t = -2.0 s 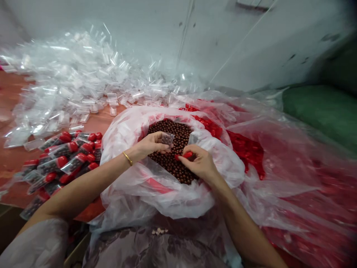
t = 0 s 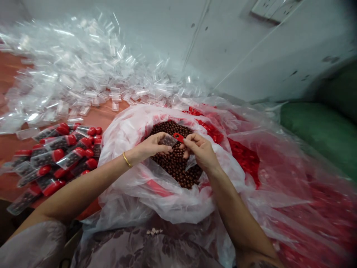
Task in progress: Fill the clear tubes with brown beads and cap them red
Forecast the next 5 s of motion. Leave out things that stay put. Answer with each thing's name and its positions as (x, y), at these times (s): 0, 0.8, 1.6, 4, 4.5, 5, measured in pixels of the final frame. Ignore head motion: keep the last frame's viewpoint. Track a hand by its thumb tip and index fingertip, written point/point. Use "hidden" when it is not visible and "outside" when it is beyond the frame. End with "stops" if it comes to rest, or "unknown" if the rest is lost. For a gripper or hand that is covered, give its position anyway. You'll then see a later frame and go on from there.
clear plastic tube: (169, 141) (168, 145) (167, 150) hidden hidden hidden
red cap: (178, 138) (184, 137) (174, 149) hidden hidden hidden
handful of empty clear tubes: hidden hidden hidden (159, 98) (160, 104) (168, 101)
left hand: (176, 151)/(174, 143) (175, 156)/(177, 148) (169, 158)/(167, 155) (120, 118)/(113, 108) (148, 113)/(144, 98) (167, 106)/(168, 97)
right hand: (182, 139)/(185, 142) (184, 145)/(179, 133) (174, 155)/(169, 144) (202, 126)/(200, 125) (175, 117)/(174, 102) unknown

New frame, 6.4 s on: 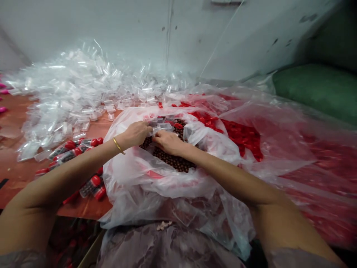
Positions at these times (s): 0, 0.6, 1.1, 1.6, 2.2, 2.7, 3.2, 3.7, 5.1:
clear plastic tube: hidden hidden hidden (168, 140) (164, 140) (158, 136) (156, 136) (158, 140) (157, 139)
red cap: (178, 126) (178, 126) (179, 124) (189, 118) (182, 127) (177, 134) (175, 134) (169, 143) (159, 131)
left hand: (147, 133)/(152, 133) (163, 148)/(163, 145) (155, 152)/(155, 154) (171, 150)/(172, 143) (168, 149)/(168, 141) (164, 142)/(163, 133) (161, 141)/(159, 133) (165, 147)/(164, 138) (164, 143)/(165, 140)
right hand: (156, 144)/(154, 142) (163, 154)/(163, 149) (183, 126)/(181, 124) (186, 121)/(187, 122) (175, 137)/(176, 139) (178, 147)/(172, 145) (172, 152)/(168, 149) (159, 134)/(160, 137) (164, 136)/(156, 135)

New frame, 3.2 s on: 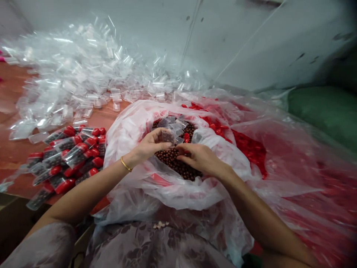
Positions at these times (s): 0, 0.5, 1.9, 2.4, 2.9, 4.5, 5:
clear plastic tube: (167, 137) (169, 142) (167, 140) (169, 145) (171, 148) hidden hidden
red cap: (187, 138) (184, 149) (174, 133) (176, 142) (177, 146) hidden hidden
left hand: (173, 144)/(170, 134) (176, 151)/(175, 140) (176, 147)/(175, 142) (177, 151)/(174, 149) (178, 154)/(175, 153) unknown
right hand: (179, 156)/(175, 152) (171, 136)/(172, 139) (177, 139)/(167, 135) (181, 147)/(170, 141) (182, 150)/(170, 146) (213, 129)/(211, 129) (215, 121)/(209, 120)

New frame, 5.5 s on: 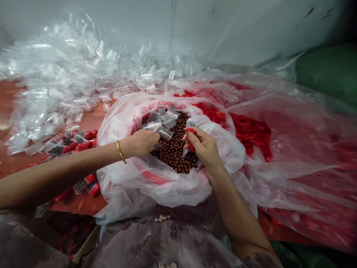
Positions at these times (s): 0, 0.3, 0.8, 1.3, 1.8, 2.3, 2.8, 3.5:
clear plastic tube: (154, 137) (161, 136) (174, 135) (158, 138) (158, 137) (162, 137) (161, 144) (162, 149)
red cap: (190, 132) (193, 132) (196, 129) (177, 146) (182, 126) (176, 125) (166, 138) (167, 146)
left hand: (154, 145)/(153, 144) (160, 147)/(161, 149) (181, 145)/(181, 137) (165, 146)/(164, 137) (165, 145)/(165, 137) (167, 149)/(167, 139) (168, 151)/(165, 148) (173, 155)/(168, 154)
right hand: (189, 132)/(184, 131) (192, 131)/(186, 130) (197, 128)/(188, 127) (173, 150)/(176, 148) (172, 130)/(175, 135) (169, 127)/(165, 131) (168, 141)/(160, 131) (179, 119)/(168, 129)

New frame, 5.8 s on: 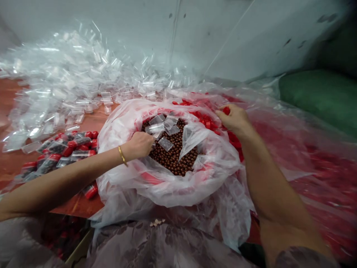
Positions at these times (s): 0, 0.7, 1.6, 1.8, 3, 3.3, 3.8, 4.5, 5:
clear plastic tube: (153, 141) (172, 137) (156, 138) (157, 140) (161, 147) (160, 146) (158, 144) (160, 150) (121, 147)
red cap: (226, 111) (196, 140) (173, 153) (187, 131) (171, 144) (170, 144) (166, 139) (169, 149) (166, 155)
left hand: (151, 145)/(148, 146) (174, 147)/(176, 140) (161, 142)/(162, 135) (164, 147)/(164, 138) (166, 157)/(168, 149) (167, 154)/(169, 148) (168, 151)/(167, 145) (170, 158)/(165, 157) (167, 164)/(165, 159)
right hand: (214, 112)/(216, 111) (193, 130)/(189, 130) (171, 153)/(172, 156) (172, 133)/(171, 133) (172, 142)/(176, 143) (171, 146)/(170, 144) (170, 142)/(163, 136) (173, 134)/(164, 140) (164, 135)/(156, 125)

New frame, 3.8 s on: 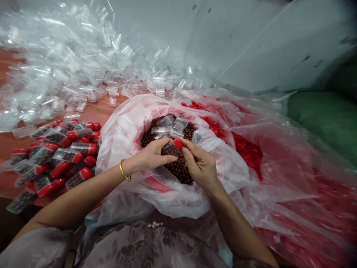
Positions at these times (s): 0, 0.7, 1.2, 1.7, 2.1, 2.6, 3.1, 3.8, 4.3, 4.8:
clear plastic tube: (170, 149) (173, 156) (131, 147) (83, 137) hidden hidden hidden hidden hidden hidden
red cap: (178, 144) (179, 154) (174, 161) (91, 130) hidden hidden hidden hidden hidden hidden
pile of red-capped bead tubes: (58, 156) (58, 156) (58, 156) (58, 156) (61, 162) (66, 173) (48, 201) (38, 242) stops
left hand: (179, 158)/(177, 150) (180, 165)/(174, 162) (173, 169)/(171, 164) (101, 136)/(93, 137) (87, 126)/(87, 118) (81, 138)/(82, 133) (29, 179)/(30, 170) (11, 157)/(6, 150) unknown
right hand: (183, 149)/(175, 140) (189, 141)/(174, 145) (178, 139)/(166, 126) (201, 149)/(187, 147) (69, 218)/(67, 163) (78, 201)/(77, 155) (65, 224)/(34, 204) (38, 230)/(28, 226) (123, 234)/(110, 226) (265, 157)/(257, 152)

